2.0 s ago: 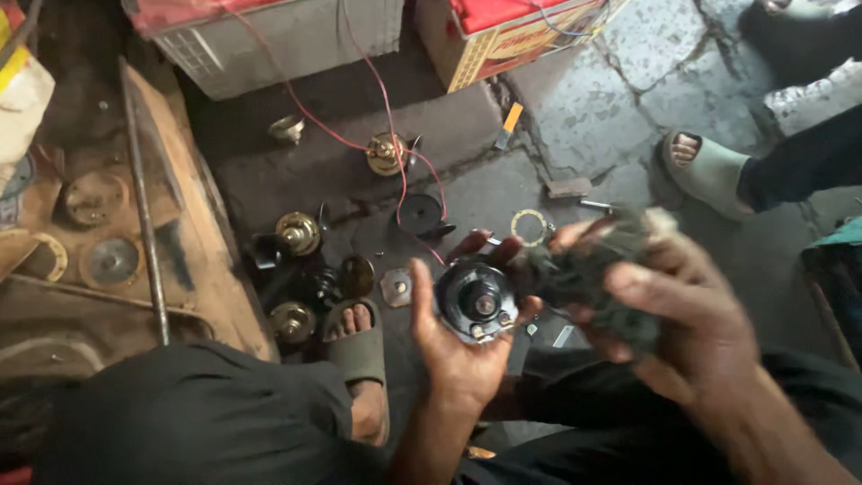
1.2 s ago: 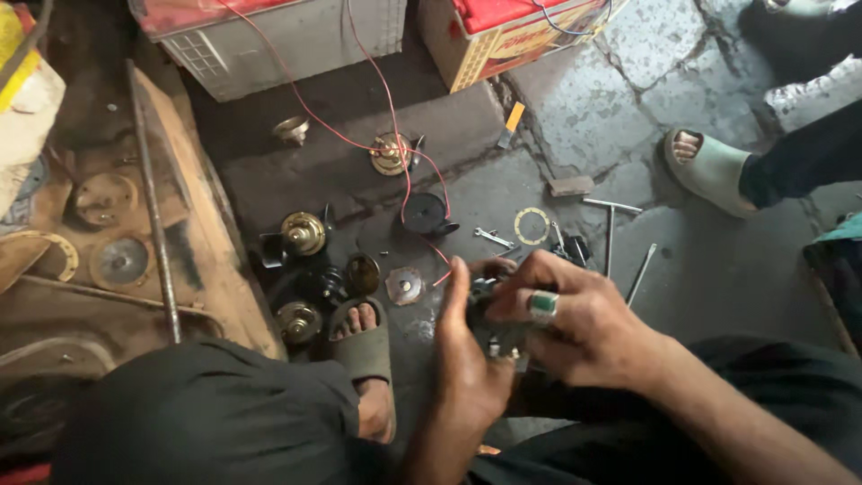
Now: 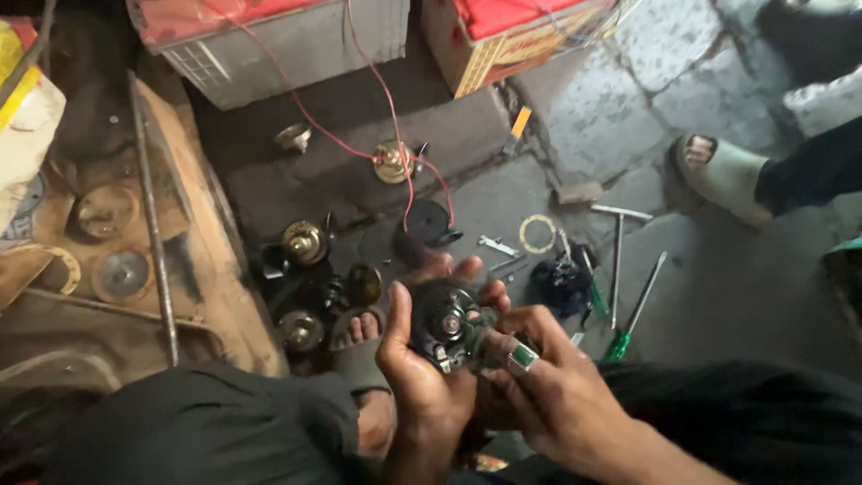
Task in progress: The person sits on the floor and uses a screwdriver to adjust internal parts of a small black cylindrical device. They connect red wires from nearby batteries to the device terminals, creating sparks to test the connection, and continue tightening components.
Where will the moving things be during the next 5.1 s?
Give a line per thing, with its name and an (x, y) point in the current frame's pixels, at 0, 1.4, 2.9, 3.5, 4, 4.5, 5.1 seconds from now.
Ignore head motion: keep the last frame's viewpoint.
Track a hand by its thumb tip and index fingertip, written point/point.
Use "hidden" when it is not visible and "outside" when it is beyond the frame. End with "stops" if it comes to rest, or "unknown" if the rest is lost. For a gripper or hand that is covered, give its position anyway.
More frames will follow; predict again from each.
black round horn housing: (447, 323) (464, 321) (499, 320) (498, 321) (475, 304) (467, 344) (454, 365)
dark green rag: (504, 353) (689, 361) (546, 336) (553, 322) hidden hidden hidden
left hand: (390, 289)/(442, 259) (398, 287)/(462, 254) (440, 285)/(498, 259) (434, 283)/(501, 251) (431, 283)/(497, 284) (428, 280)/(465, 307) (414, 275)/(443, 309)
right hand: (496, 373)/(475, 327) (702, 354)/(654, 324) (597, 277)/(595, 358) (631, 253)/(596, 346) (484, 401)/(415, 377) (490, 455)/(427, 443) (490, 476)/(440, 449)

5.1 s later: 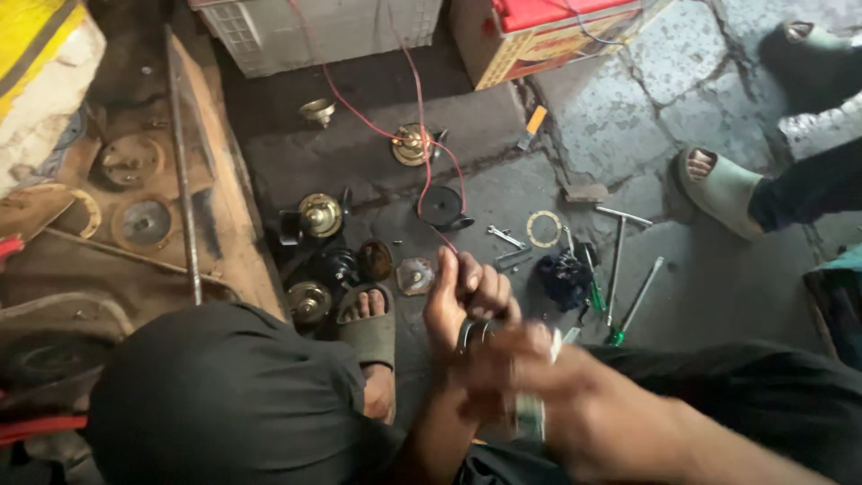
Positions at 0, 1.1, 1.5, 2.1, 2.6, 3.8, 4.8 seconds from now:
black round horn housing: (475, 339) (504, 294) (491, 307) (489, 311) (495, 307) (492, 290) (480, 301)
dark green rag: hidden (594, 280) (533, 290) (558, 307) (569, 314) (544, 331) (526, 357)
left hand: (441, 251)/(469, 285) (449, 255)/(499, 215) (436, 266)/(485, 231) (438, 264)/(486, 247) (439, 262)/(487, 253) (437, 262)/(469, 231) (421, 259)/(473, 217)
right hand: (518, 434)/(473, 404) (606, 294)/(618, 257) (538, 328)/(526, 293) (546, 332)/(538, 297) (547, 325)/(548, 290) (555, 369)/(528, 337) (533, 369)/(514, 323)

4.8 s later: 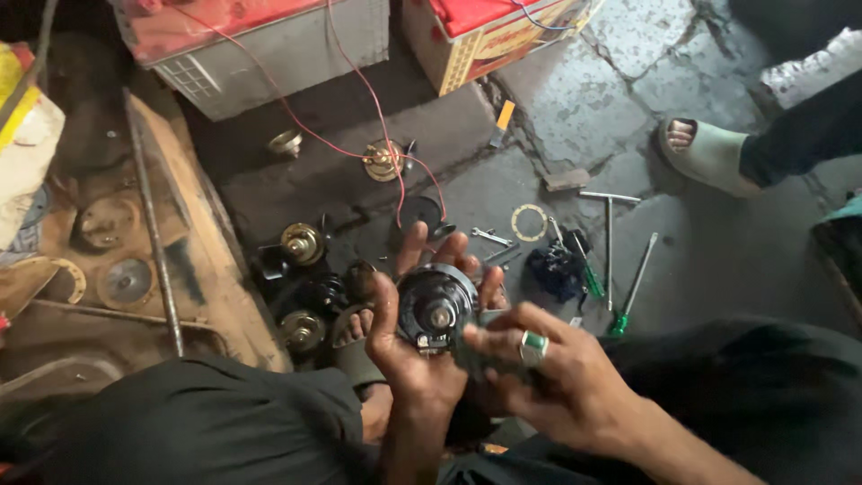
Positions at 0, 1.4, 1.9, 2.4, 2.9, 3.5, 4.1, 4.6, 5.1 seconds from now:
black round horn housing: (436, 309) (470, 300) (441, 266) (437, 296) (446, 300) (439, 299) (444, 298) (445, 293) (451, 301)
dark green rag: (488, 358) (541, 260) (462, 295) (520, 271) (478, 317) (489, 341) (503, 324) (458, 303) (504, 287)
left hand: (370, 276)/(418, 225) (424, 255)/(474, 251) (397, 266)/(436, 238) (403, 267)/(438, 265) (411, 269)/(439, 267) (403, 272)/(443, 267) (405, 269)/(446, 265) (403, 269)/(433, 271) (415, 260)/(437, 256)
right hand: (499, 368)/(469, 326) (548, 256)/(533, 219) (461, 315)/(448, 263) (529, 288)/(509, 248) (488, 322)/(468, 286) (497, 333)/(476, 311) (513, 335)/(483, 297) (462, 353)/(433, 306) (522, 322)/(494, 269)

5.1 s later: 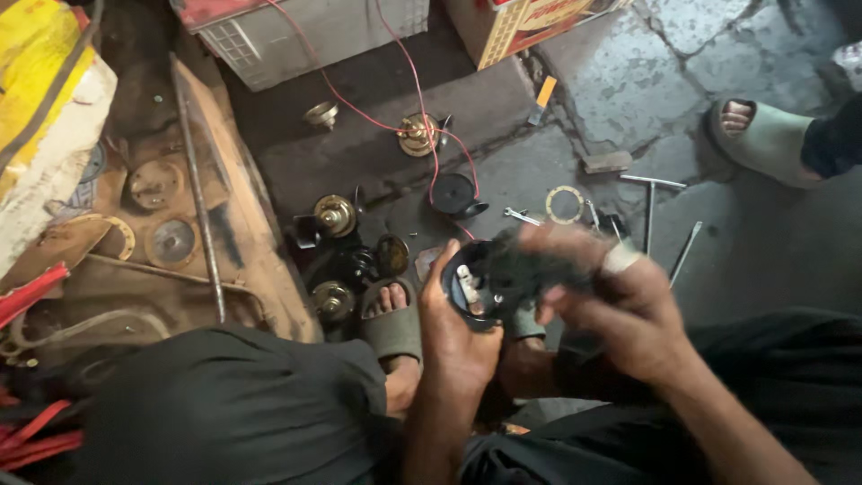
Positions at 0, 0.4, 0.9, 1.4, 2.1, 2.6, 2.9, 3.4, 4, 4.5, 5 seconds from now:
black round horn housing: (477, 284) (460, 287) (416, 249) (412, 268) (425, 272) (465, 286) (466, 285) (439, 285) (417, 282) (405, 282) (412, 277)
dark green rag: (533, 272) (493, 368) hidden hidden hidden hidden hidden hidden hidden hidden hidden
red wire with bent end: (424, 115) (424, 115) (424, 115) (410, 112) (407, 54) (411, 50) (415, 47) (417, 54) (362, 26) (348, 27) (308, 33)
thin red wire: (361, 113) (361, 113) (361, 113) (361, 113) (361, 113) (361, 113) (361, 113) (361, 113) (355, 121) (353, 119) (299, 135)
left hand: (442, 241)/(464, 238) (434, 236)/(496, 250) (389, 244)/(406, 221) (422, 271)/(385, 244) (426, 258)/(422, 211) (471, 273)/(447, 234) (469, 276)/(451, 244) (453, 271)/(438, 249) (414, 265)/(402, 247) (400, 264)/(387, 248) (412, 260)/(396, 240)
right hand: (551, 308)/(524, 253) (516, 366)/(480, 330) (472, 307)/(462, 293) (479, 259)/(473, 254) (521, 185)/(517, 176) (490, 230)/(482, 228) (488, 232)/(477, 230) (535, 172)/(513, 179) (493, 199)/(473, 188) (479, 194)/(469, 189) (451, 130)/(436, 118)

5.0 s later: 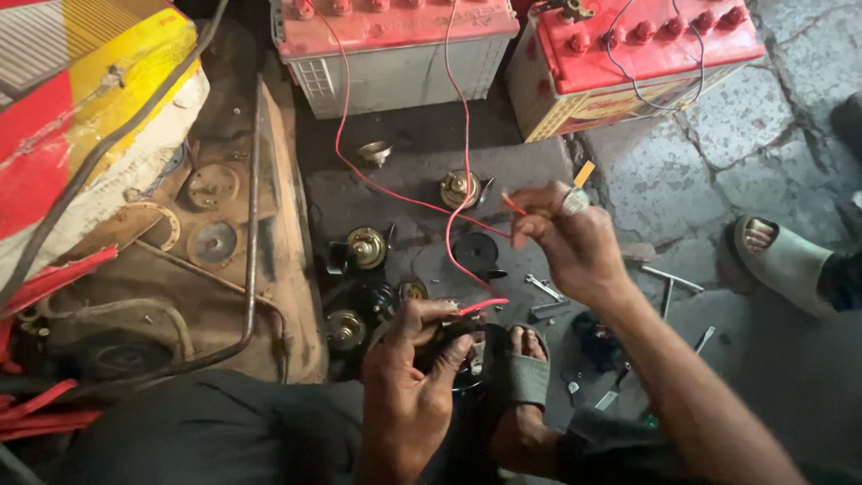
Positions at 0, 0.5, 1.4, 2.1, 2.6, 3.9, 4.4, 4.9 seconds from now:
black round horn housing: (462, 354) (480, 368) (495, 378) (497, 374) (521, 376) (526, 377) (529, 379) (532, 382)
red wire with bent end: (467, 164) (469, 170) (482, 174) (490, 176) (486, 173) (488, 178) (493, 177) (496, 179)
thin red wire: (374, 185) (432, 176) (455, 182) (462, 183) (452, 181) (457, 187) (463, 189) (466, 187)
left hand: (465, 337)/(454, 314) (477, 349)/(462, 322) (487, 357)/(473, 330) (491, 352)/(475, 327) (511, 360)/(493, 337) (530, 378)/(500, 346) (532, 379)/(505, 349) (533, 382)/(506, 351)
right hand: (522, 218)/(512, 204) (562, 335)/(551, 321) (552, 352)/(565, 344) (577, 329)/(584, 326) (541, 341)/(524, 297) (586, 319)/(552, 325) (591, 341)/(544, 332) (586, 348)/(551, 323)

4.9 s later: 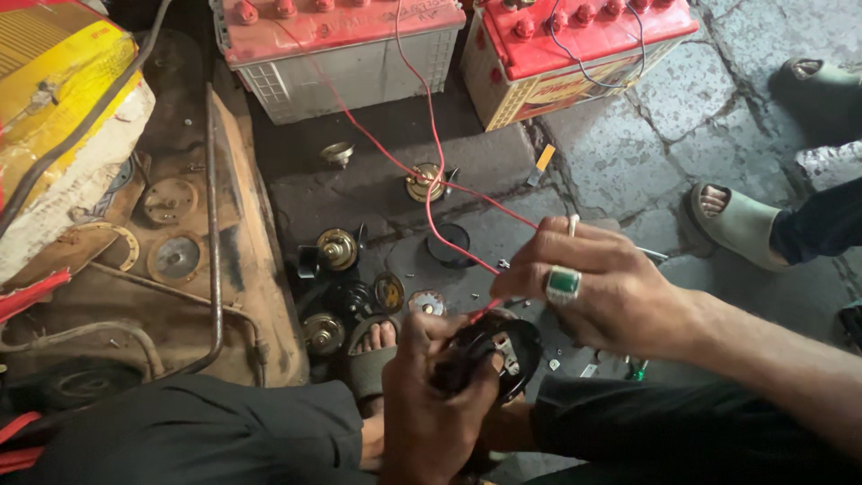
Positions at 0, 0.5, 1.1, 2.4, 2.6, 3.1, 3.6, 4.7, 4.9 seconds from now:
black round horn housing: (494, 356) (494, 356) (494, 357) (493, 354) (490, 353) (493, 353) (496, 355) (495, 376) (481, 374)
left hand: (496, 355)/(467, 328) (499, 355)/(465, 327) (496, 354)/(461, 333) (497, 351)/(465, 326) (496, 354)/(465, 329) (497, 354)/(469, 325) (499, 357)/(472, 328) (503, 354)/(482, 302) (506, 361)/(495, 356)
right hand: (538, 315)/(501, 294) (545, 323)/(502, 298) (556, 318)/(509, 299) (525, 305)/(521, 293) (517, 299)/(523, 282) (519, 310)/(517, 289) (523, 309)/(524, 290) (521, 327)/(509, 311) (514, 339)/(503, 327)

